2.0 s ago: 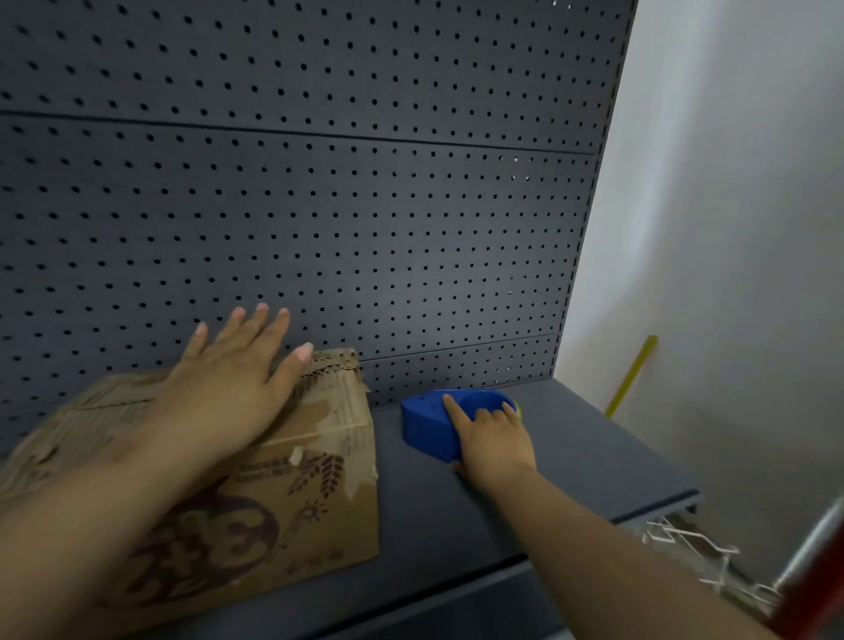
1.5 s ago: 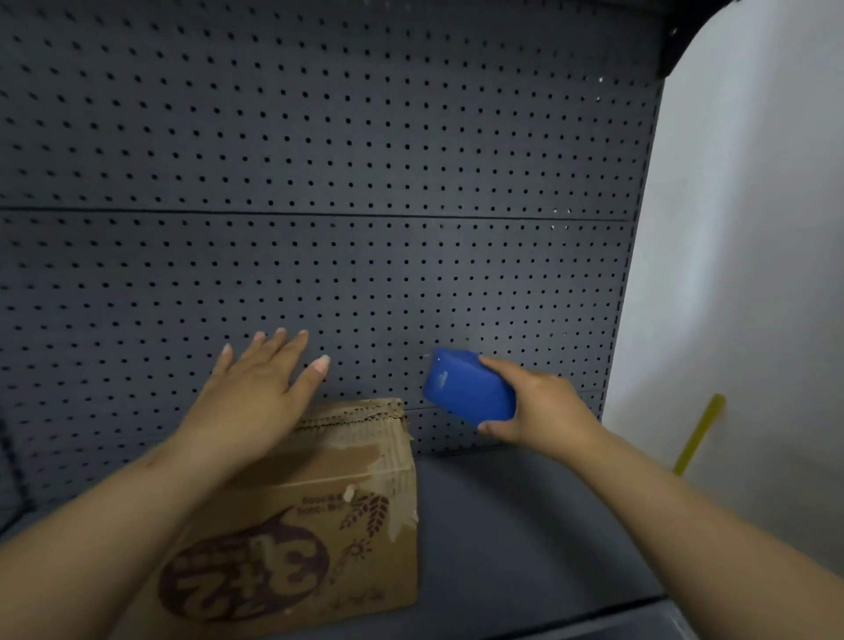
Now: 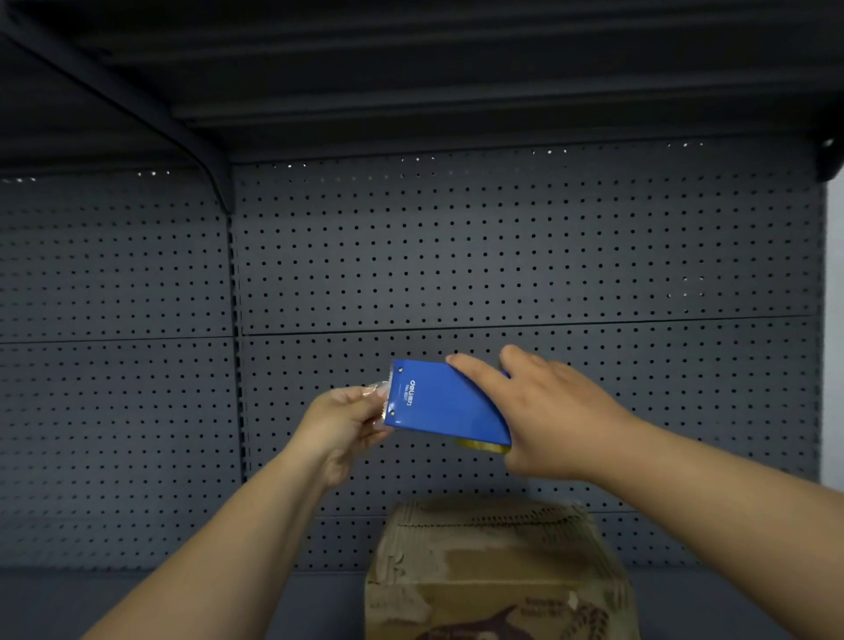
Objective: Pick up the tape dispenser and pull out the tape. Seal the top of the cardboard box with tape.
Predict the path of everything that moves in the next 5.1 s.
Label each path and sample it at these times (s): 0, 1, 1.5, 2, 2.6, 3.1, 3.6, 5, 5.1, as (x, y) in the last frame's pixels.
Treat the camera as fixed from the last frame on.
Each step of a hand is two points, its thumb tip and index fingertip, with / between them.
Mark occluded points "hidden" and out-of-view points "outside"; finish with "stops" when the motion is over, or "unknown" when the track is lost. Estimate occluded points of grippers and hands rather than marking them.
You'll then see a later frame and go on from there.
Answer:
blue tape dispenser with tape roll: (452, 404) (516, 474) (508, 499) (516, 499) (546, 489) (672, 524) (673, 531) (719, 563) (725, 560)
left hand: (389, 388)/(401, 400) (371, 503)/(369, 519) (385, 528)/(375, 557) (446, 518)/(444, 488) (446, 525)/(445, 495) (445, 531)/(443, 501) (577, 524)/(572, 499) (568, 530)/(568, 510) (568, 530)/(568, 510)
right hand: (494, 434)/(446, 345) (550, 496)/(490, 418) (540, 514)/(478, 441) (544, 507)/(470, 443) (584, 503)/(504, 454) (711, 552)/(628, 476) (709, 556)/(629, 481) (749, 566)/(644, 530) (755, 564)/(646, 530)

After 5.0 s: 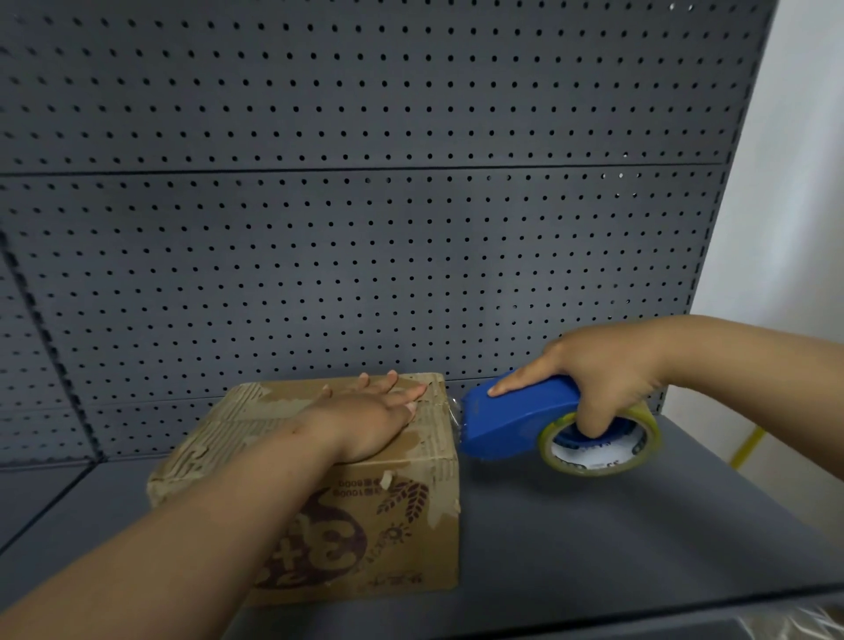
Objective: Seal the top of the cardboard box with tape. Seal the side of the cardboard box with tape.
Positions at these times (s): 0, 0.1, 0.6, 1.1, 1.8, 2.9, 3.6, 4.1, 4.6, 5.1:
blue tape dispenser with tape roll: (547, 422) (553, 419) (599, 433) (528, 306) (416, 226) outside outside (25, 522) (46, 518) outside
left hand: (413, 400)/(425, 379) (413, 400)/(425, 379) (413, 395)/(425, 377) (471, 415)/(463, 423) (316, 154)/(349, 206) (206, 257)/(196, 267) (258, 365)/(256, 375) (269, 371)/(280, 389) (209, 401)/(289, 403) (207, 406)/(287, 409)
right hand: (576, 423)/(483, 395) (581, 421)/(484, 395) (626, 459)/(540, 420) (532, 332)/(514, 255) (428, 281)/(415, 153) outside outside/(15, 408) (1, 568)/(75, 421) (18, 570)/(90, 425) outside/(21, 501)

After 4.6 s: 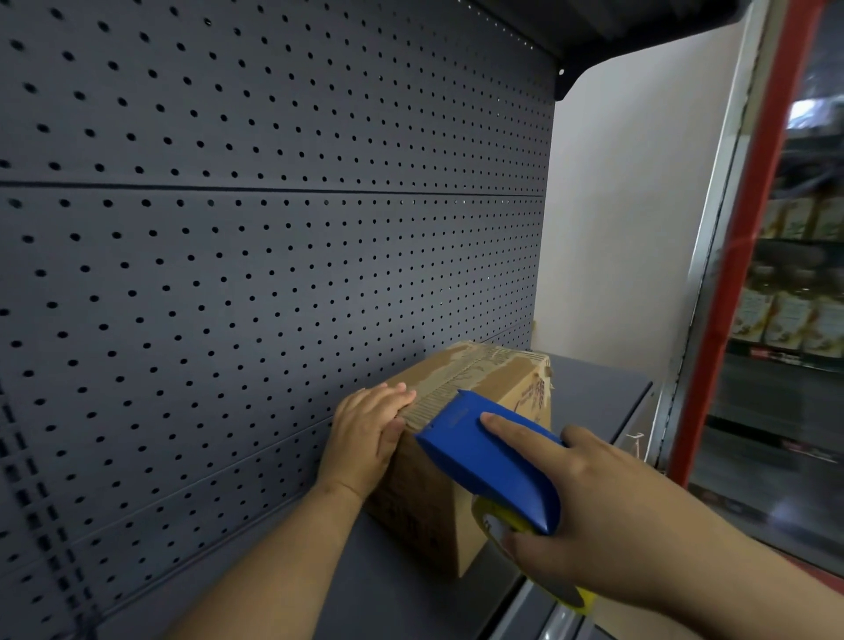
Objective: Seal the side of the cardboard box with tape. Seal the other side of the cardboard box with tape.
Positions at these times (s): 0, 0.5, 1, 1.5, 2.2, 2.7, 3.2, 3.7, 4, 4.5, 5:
blue tape dispenser with tape roll: (494, 472) (560, 509) (605, 560) (573, 560) (588, 547) (589, 542) (621, 482) (574, 334) (547, 292) (576, 291) (611, 279)
left hand: (403, 400)/(412, 396) (409, 403)/(414, 402) (412, 407)/(412, 390) (470, 407)/(387, 397) (474, 412)/(407, 393) (472, 410)/(401, 394) (462, 403)/(415, 387) (499, 465)/(482, 395) (494, 461)/(492, 408) (398, 369)/(401, 393) (492, 232)/(504, 268)
right hand: (484, 532)/(469, 399) (555, 594)/(526, 439) outside/(562, 482) (585, 634)/(521, 490) (593, 579)/(532, 482) (582, 570)/(540, 506) (619, 507)/(571, 409) (560, 364)/(566, 268) (530, 334)/(556, 235) (578, 338)/(577, 250) (611, 333)/(621, 247)

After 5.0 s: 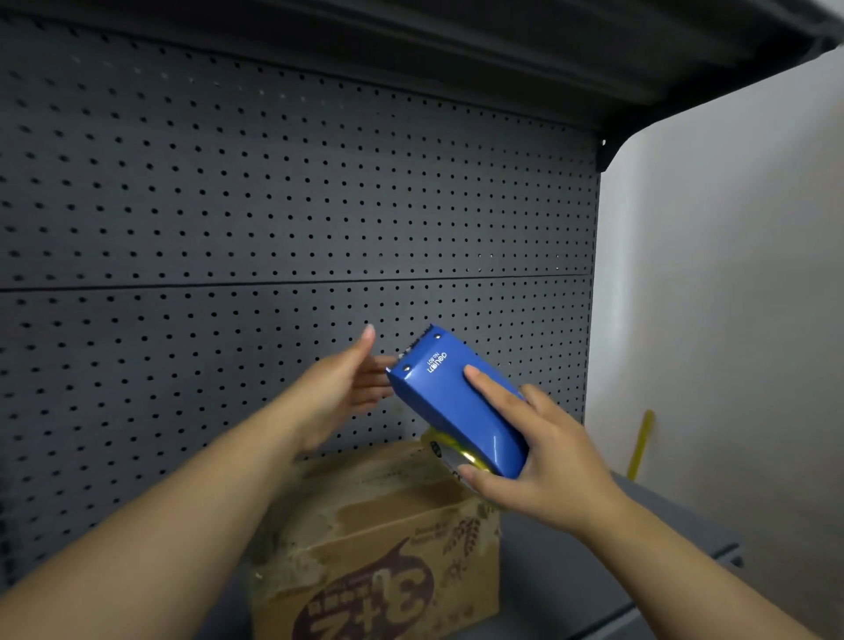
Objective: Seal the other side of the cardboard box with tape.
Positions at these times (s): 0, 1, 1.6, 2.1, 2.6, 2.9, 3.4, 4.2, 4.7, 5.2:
blue tape dispenser with tape roll: (459, 406) (528, 432) (511, 475) (503, 481) (512, 483) (515, 491) (545, 541) (611, 610) (616, 612) (586, 596)
left hand: (379, 332)/(405, 369) (437, 343)/(436, 341) (455, 405)/(447, 406) (445, 432)/(432, 431) (444, 420)/(441, 412) (458, 430)/(443, 454) (454, 439)/(443, 450) (483, 454)/(466, 468) (502, 472)/(491, 488) (504, 483)/(479, 497)
right hand: (459, 476)/(466, 368) (504, 490)/(527, 370) (491, 514)/(514, 415) (488, 508)/(509, 422) (494, 509)/(513, 426) (498, 522)/(513, 435) (530, 593)/(538, 475) (582, 639)/(569, 518) outside/(562, 515) (560, 605)/(532, 533)

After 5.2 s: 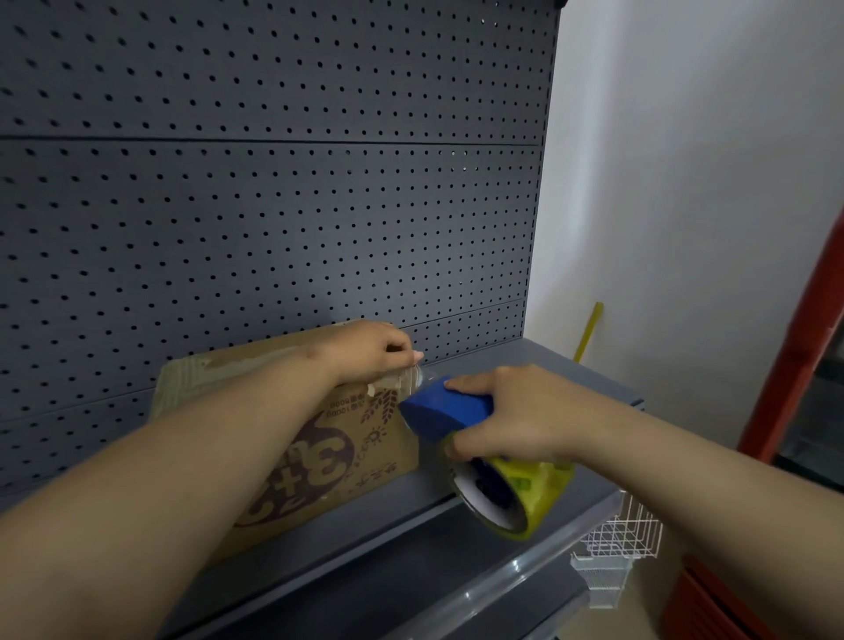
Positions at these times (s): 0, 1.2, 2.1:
blue tape dispenser with tape roll: (468, 433) (456, 327) (478, 353)
left hand: (423, 352)/(401, 367) (414, 380)/(433, 355) (123, 331)/(128, 330)
right hand: (451, 445)/(439, 390) (451, 362)/(455, 309) (402, 298)/(377, 323)

